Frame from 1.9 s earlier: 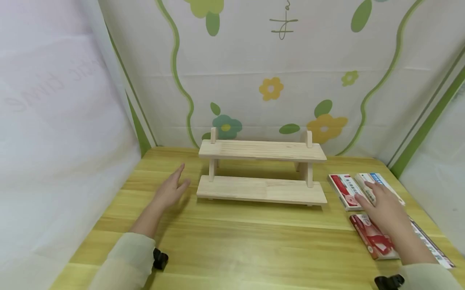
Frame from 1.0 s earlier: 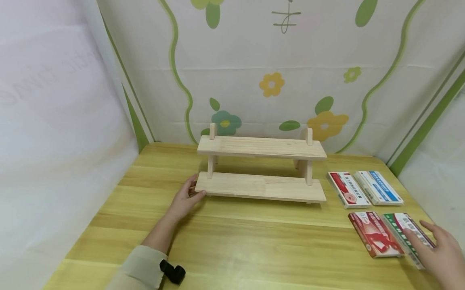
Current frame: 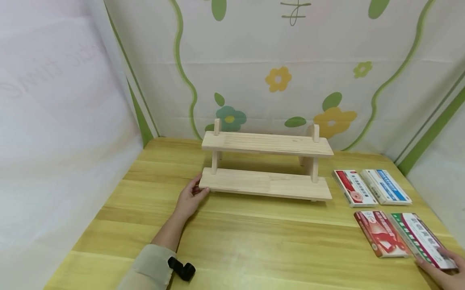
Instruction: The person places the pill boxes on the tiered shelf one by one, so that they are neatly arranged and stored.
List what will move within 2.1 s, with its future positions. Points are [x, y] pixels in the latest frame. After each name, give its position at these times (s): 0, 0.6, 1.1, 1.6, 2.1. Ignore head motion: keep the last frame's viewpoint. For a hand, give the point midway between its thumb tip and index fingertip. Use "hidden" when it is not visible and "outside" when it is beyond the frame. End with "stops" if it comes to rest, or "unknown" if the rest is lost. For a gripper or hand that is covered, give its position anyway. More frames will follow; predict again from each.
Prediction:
white pill box with green and magenta stripes: [423, 240] [421, 215] [394, 181] [357, 158] hidden
right hand: [437, 258] [437, 233] [409, 198] [372, 172] unknown

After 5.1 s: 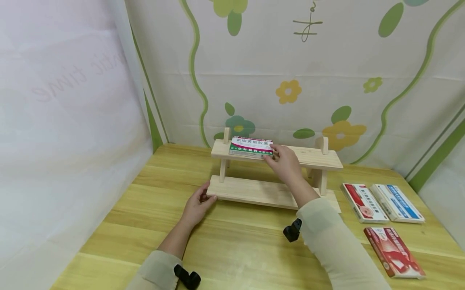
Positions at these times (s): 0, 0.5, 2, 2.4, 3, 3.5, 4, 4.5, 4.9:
red pill box: [394, 252] [394, 252] [394, 252] [394, 252] [394, 252] [392, 251] [393, 249] [389, 233] [378, 213]
right hand: [266, 151] [280, 152] [365, 202] [382, 219] [402, 251] [400, 260] [402, 259] [400, 239] [387, 221]

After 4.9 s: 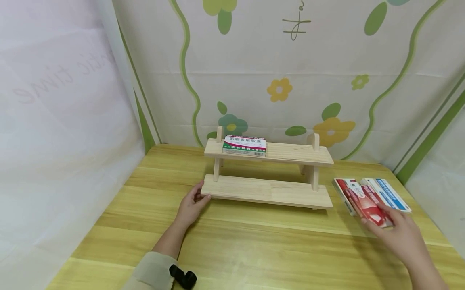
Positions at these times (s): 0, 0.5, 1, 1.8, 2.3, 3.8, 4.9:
red pill box: [368, 205] [354, 183] [327, 166] [293, 156] [288, 155] [292, 150] [292, 150]
right hand: [376, 213] [361, 188] [334, 171] [299, 163] [298, 163] [306, 152] [352, 176]

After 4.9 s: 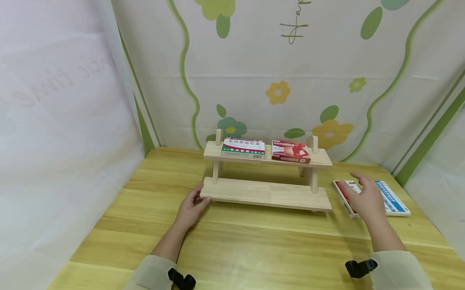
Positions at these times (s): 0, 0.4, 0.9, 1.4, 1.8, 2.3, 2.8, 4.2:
white pill box with red band: [349, 197] [349, 197] [355, 199] [354, 199] [354, 199] [355, 199] [356, 189] [323, 152]
right hand: [350, 178] [361, 193] [365, 203] [363, 210] [362, 212] [364, 211] [367, 203] [339, 169]

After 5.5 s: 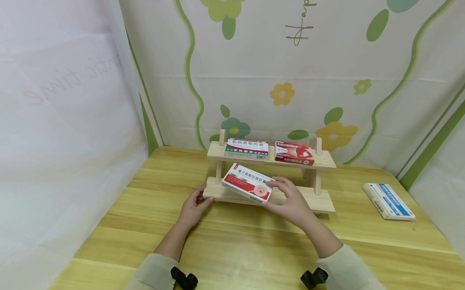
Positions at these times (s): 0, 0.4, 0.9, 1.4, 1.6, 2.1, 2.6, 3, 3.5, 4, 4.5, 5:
white pill box with red band: [248, 183] [243, 192] [242, 190] stops
right hand: [265, 196] [257, 202] [257, 199] [260, 194] [260, 193] [277, 190] [319, 189] [350, 189] [380, 195] [397, 206] [401, 212] [400, 211]

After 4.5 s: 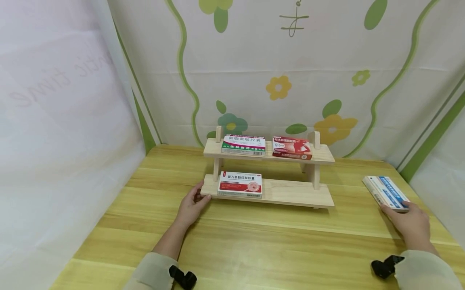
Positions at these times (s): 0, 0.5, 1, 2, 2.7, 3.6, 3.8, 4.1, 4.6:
white and blue pill box: [387, 193] [386, 194] [385, 193] [376, 170] [349, 163] [301, 189] [295, 194] [292, 198] hidden
right hand: [401, 205] [400, 204] [400, 205] [392, 187] [370, 181] [319, 202] [313, 206] [310, 207] unknown

